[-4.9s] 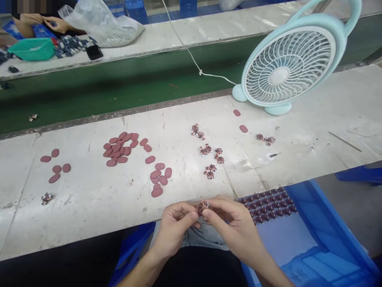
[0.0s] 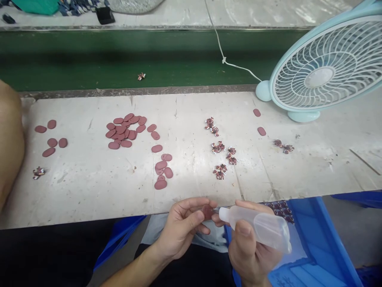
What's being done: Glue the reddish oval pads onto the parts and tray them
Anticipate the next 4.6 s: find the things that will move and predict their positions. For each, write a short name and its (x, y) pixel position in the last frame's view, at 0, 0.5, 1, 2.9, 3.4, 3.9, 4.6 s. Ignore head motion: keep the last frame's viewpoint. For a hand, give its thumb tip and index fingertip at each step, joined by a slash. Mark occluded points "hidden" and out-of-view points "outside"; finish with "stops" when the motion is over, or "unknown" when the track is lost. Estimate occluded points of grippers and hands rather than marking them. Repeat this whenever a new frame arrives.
clear glue bottle: (257, 226) (265, 220) (275, 214) (277, 168) stops
reddish oval pad: (207, 212) (208, 213) (207, 212) (186, 201) (200, 209) stops
maroon and silver part: (218, 174) (218, 174) (218, 174) (209, 192) (208, 203) (208, 207) (205, 206)
left hand: (205, 212)/(209, 202) (205, 212)/(209, 202) (204, 210)/(208, 201) (186, 202)/(185, 192) (198, 217)/(196, 203) (203, 221)/(199, 220) (199, 220)/(197, 220)

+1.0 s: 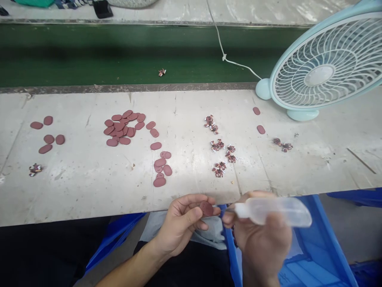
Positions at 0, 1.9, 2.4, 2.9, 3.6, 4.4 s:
clear glue bottle: (273, 211) (276, 166) stops
reddish oval pad: (206, 209) (185, 198) (199, 206) (201, 210) (198, 208) (197, 206)
maroon and silver part: (217, 171) (208, 189) (207, 200) (207, 205) (204, 203) (203, 202)
left hand: (203, 207)/(207, 198) (185, 199)/(184, 189) (197, 214)/(195, 200) (202, 218)/(198, 217) (198, 217)/(196, 217) (195, 214)/(192, 213)
right hand: (268, 210)/(254, 198) (203, 203)/(203, 188) (207, 209)/(205, 205) (204, 213)/(204, 211) (200, 211)/(200, 208) (199, 209)/(198, 206)

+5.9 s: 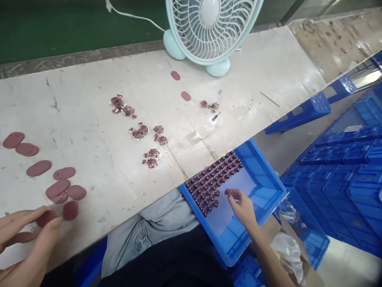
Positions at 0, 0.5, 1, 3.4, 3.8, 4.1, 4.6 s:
clear glue bottle: (202, 131) (202, 131) (202, 131) hidden (186, 193) (201, 142) (205, 138)
reddish oval pad: (228, 193) (222, 190) (220, 184) hidden hidden hidden hidden
maroon and silver part: (228, 192) (222, 189) (220, 184) hidden hidden hidden hidden
reddish oval pad: hidden hidden (66, 234) (110, 232) (107, 234) (96, 240) (87, 239)
right hand: (227, 192)/(228, 193) (221, 192)/(223, 189) (224, 184)/(223, 181) unknown

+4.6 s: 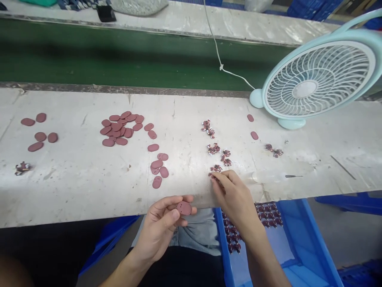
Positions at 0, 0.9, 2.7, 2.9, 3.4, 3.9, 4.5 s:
clear glue bottle: (269, 177) (269, 177) (269, 177) (269, 177) (269, 177) (269, 177) (268, 208)
reddish oval pad: (184, 208) (193, 218) (267, 249) (251, 256) (249, 250) hidden hidden
maroon and silver part: (212, 175) (197, 216) (268, 247) (253, 254) (250, 249) hidden hidden
reddish oval pad: (157, 183) (157, 183) (157, 180) (159, 185) (163, 195) (168, 208) (196, 217)
left hand: (180, 209)/(182, 199) (190, 227)/(187, 216) (158, 188)/(153, 180) unknown
right hand: (214, 181)/(210, 175) (198, 220)/(197, 216) (266, 251)/(268, 249) (249, 254)/(250, 256) (243, 246)/(245, 243) (270, 229)/(252, 223) (281, 204)/(252, 196)

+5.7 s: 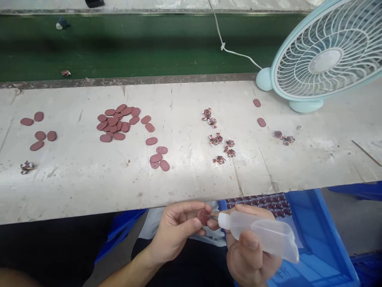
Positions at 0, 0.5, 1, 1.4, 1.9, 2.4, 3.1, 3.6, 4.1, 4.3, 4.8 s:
clear glue bottle: hidden (259, 230) (268, 207) (277, 166) hidden hidden (278, 164) stops
reddish oval pad: (203, 216) (201, 215) (200, 213) (185, 204) (150, 192) (142, 194) (182, 200) (191, 204) (196, 206) (196, 206) (199, 208)
maroon and silver part: (66, 73) (66, 73) (66, 73) (66, 73) (66, 73) (50, 31) (184, 199) (195, 202) (200, 205) (200, 206) (203, 207)
left hand: (202, 221)/(205, 206) (199, 220)/(202, 206) (198, 216)/(199, 203) (182, 207)/(184, 195) (144, 194)/(150, 186) (137, 193)/(144, 187) (176, 209)/(175, 197) (188, 212)/(186, 210) (192, 214)/(191, 214) (192, 215)/(191, 215) (196, 216)/(194, 215)

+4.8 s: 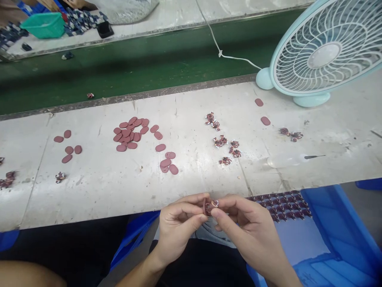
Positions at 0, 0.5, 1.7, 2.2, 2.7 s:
reddish oval pad: (208, 207) (207, 206) (280, 241) (275, 238) hidden
maroon and silver part: (211, 206) (210, 204) (280, 240) (275, 237) hidden
reddish oval pad: (165, 163) (165, 163) hidden hidden (181, 197)
right hand: (211, 213)/(208, 205) (210, 210)/(207, 205) (277, 241)/(279, 240) (273, 238)/(275, 237) (325, 209)/(278, 197)

